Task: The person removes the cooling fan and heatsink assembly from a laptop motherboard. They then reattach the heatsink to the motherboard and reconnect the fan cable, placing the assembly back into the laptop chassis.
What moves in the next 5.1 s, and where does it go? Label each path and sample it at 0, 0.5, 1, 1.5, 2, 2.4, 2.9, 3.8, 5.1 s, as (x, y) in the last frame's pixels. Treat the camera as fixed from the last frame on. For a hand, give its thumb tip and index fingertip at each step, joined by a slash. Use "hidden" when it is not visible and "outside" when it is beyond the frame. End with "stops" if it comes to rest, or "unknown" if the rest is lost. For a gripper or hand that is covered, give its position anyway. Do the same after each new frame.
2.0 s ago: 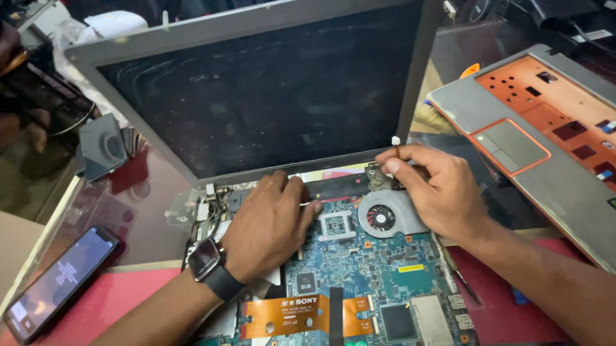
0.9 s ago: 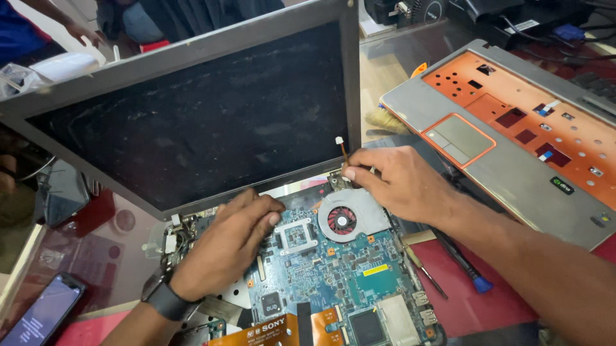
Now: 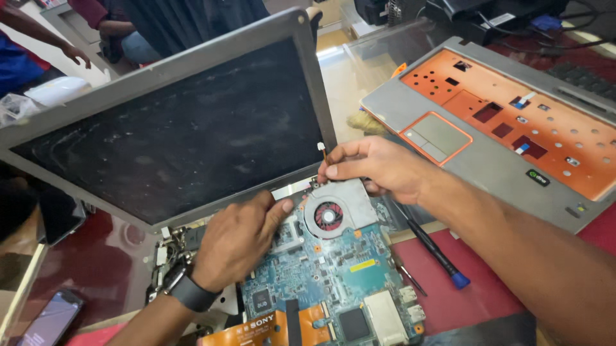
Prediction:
blue laptop motherboard with cooling fan: (327, 271) (317, 271) (111, 254) (121, 249) (140, 231) (148, 241) (204, 255) (290, 270) (292, 247)
thin cable with white connector: (323, 152) (315, 152) (308, 177) (300, 206) (299, 204) (302, 200) (295, 216) hidden (299, 190)
left hand: (289, 210)/(265, 229) (282, 199)/(284, 214) (241, 186)/(256, 189) (266, 200)/(272, 200) (233, 202)/(260, 195) (257, 210)/(274, 198) (262, 203)/(274, 198) (247, 172)/(254, 208) (265, 214)/(270, 190)
right hand: (325, 177)/(324, 180) (324, 175)/(317, 174) (304, 202)/(300, 192) (308, 209)/(303, 208) (309, 208)/(303, 207) (312, 203)/(302, 200) (309, 220)/(301, 209) (313, 197)/(308, 198) (301, 196)/(307, 203)

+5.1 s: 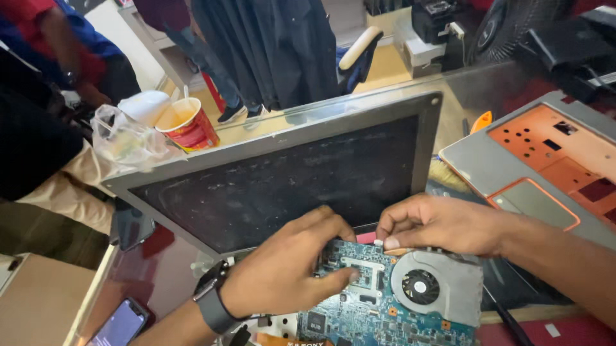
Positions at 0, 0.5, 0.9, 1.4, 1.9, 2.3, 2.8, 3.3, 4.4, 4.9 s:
blue laptop motherboard with cooling fan: (385, 319) (384, 317) (377, 297) (382, 308) (370, 298) (381, 292) (357, 298) outside hidden hidden
thin cable with white connector: (379, 243) (380, 235) (379, 238) (378, 243) (382, 256) (384, 249) (386, 241) (395, 237) (401, 230) (398, 243)
left hand: (359, 278)/(358, 246) (314, 268)/(275, 232) (322, 281)/(326, 262) (321, 274)/(319, 255) (313, 276)/(314, 251) (323, 282)/(325, 261) (293, 293)/(300, 273) outside/(225, 342) unknown
right hand: (382, 251)/(387, 258) (384, 247)/(384, 251) (381, 239)/(383, 254) (382, 250)/(382, 255) (386, 262)/(383, 268) (386, 253)/(394, 264) (390, 245)/(396, 256) (399, 245)/(398, 253) (404, 239)/(399, 240) (398, 254)/(394, 252)

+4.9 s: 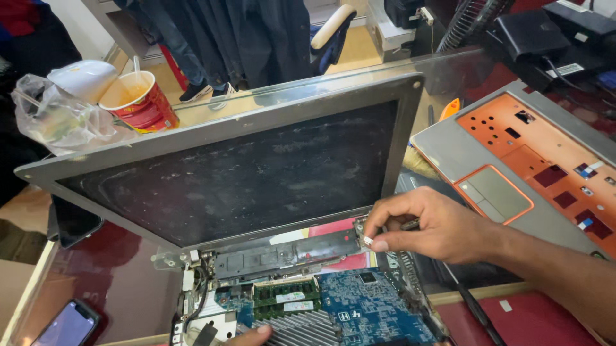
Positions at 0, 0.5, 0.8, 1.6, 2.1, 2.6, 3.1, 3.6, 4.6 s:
blue laptop motherboard with cooling fan: hidden (370, 334) outside outside (299, 344) (364, 333) (365, 315) (370, 310) (365, 319)
thin cable with white connector: (369, 240) (362, 254) (360, 259) (356, 276) (364, 270) (370, 251) (364, 245) (356, 240) (360, 248)
right hand: (369, 253)/(364, 249) (368, 262)/(362, 264) (367, 266)/(361, 265) (364, 281)/(358, 286) (372, 277)/(361, 277) (375, 258)/(370, 263) (365, 250)/(372, 262) (362, 250)/(357, 253) (361, 253)/(374, 259)

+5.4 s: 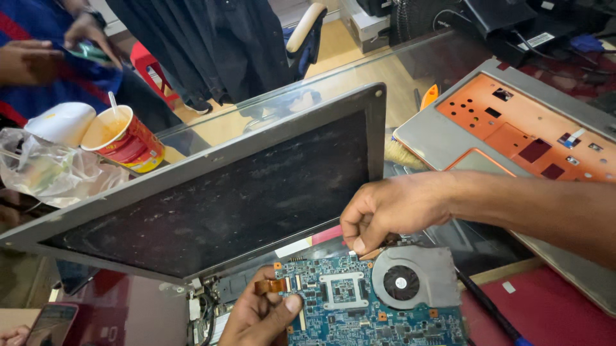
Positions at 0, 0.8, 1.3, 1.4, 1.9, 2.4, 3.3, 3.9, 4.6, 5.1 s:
blue laptop motherboard with cooling fan: (371, 319) (366, 317) (363, 315) (363, 315) (365, 315) (365, 319) (358, 335) (363, 335) (365, 331) (360, 330)
thin cable with white connector: (353, 253) (350, 252) (348, 249) (347, 249) (342, 243) (349, 249) (349, 256) (351, 254) (350, 253) (345, 251)
left hand: (293, 299)/(281, 276) (294, 299)/(278, 284) (293, 300)/(276, 282) (294, 299)/(279, 280) (298, 297)/(280, 294) (295, 300)/(279, 293) (296, 308)/(283, 299) (297, 306)/(283, 302) (301, 310)/(286, 266) (328, 268)/(323, 265)
right hand: (355, 258)/(361, 261) (353, 257)/(359, 260) (352, 255)/(353, 259) (353, 255)/(351, 257) (345, 248)/(343, 250) (349, 251)/(356, 258) (348, 257)/(354, 262) (352, 256)/(359, 265) (347, 256)/(359, 264) (348, 255)/(352, 261)

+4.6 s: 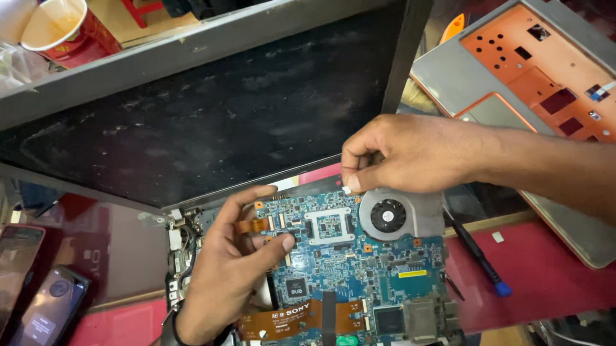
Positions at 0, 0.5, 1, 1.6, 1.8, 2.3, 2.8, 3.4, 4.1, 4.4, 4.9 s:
blue laptop motherboard with cooling fan: (354, 267) (353, 266) (353, 265) (351, 262) (352, 264) (352, 268) (357, 273) (361, 279) (358, 278) (356, 280) (353, 274)
thin cable with white connector: (347, 189) (342, 187) (347, 185) (346, 186) (346, 185) hidden hidden (357, 192) (357, 194) (358, 198) (357, 193)
left hand: (289, 244)/(275, 198) (325, 202)/(318, 199) (350, 192)/(342, 207) (333, 190)/(337, 201) (335, 183)/(344, 184) (311, 189)/(320, 201) (339, 201)/(340, 194) (345, 190)/(354, 198) (354, 198)/(357, 203) (349, 202)/(354, 208) (353, 198)/(353, 213)
right hand: (345, 193)/(356, 201) (345, 191)/(348, 199) (344, 189)/(346, 187) (406, 213)/(415, 224) (404, 211)/(421, 221) (406, 208)/(402, 227) (415, 214)/(416, 231) (411, 214)/(418, 232) (409, 217)/(385, 224) (409, 220)/(387, 228) (409, 223)/(387, 230)

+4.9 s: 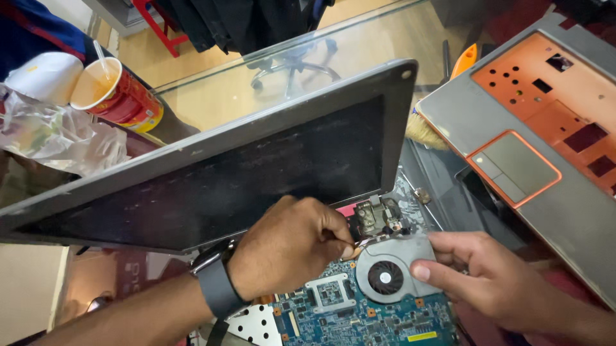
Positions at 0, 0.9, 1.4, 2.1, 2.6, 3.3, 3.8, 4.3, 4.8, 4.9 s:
thin cable with white connector: (358, 244) (358, 244) (357, 248) (352, 251) (353, 246) (349, 244) (351, 244) (350, 244) (343, 251) (345, 250)
left hand: (354, 249)/(354, 265) (348, 250)/(350, 266) (341, 247)/(347, 266) (327, 271)/(344, 263) (351, 253)/(348, 256) (347, 252)/(345, 261) (348, 248)/(343, 265) (340, 239)/(335, 258) (340, 243)/(349, 255) (344, 244)/(348, 257)
right hand: (414, 273)/(393, 276) (414, 279)/(399, 286) (412, 280)/(393, 282) (413, 280)/(393, 277) (412, 283)/(402, 288) (411, 281)/(397, 283) (410, 282)/(404, 289) stops

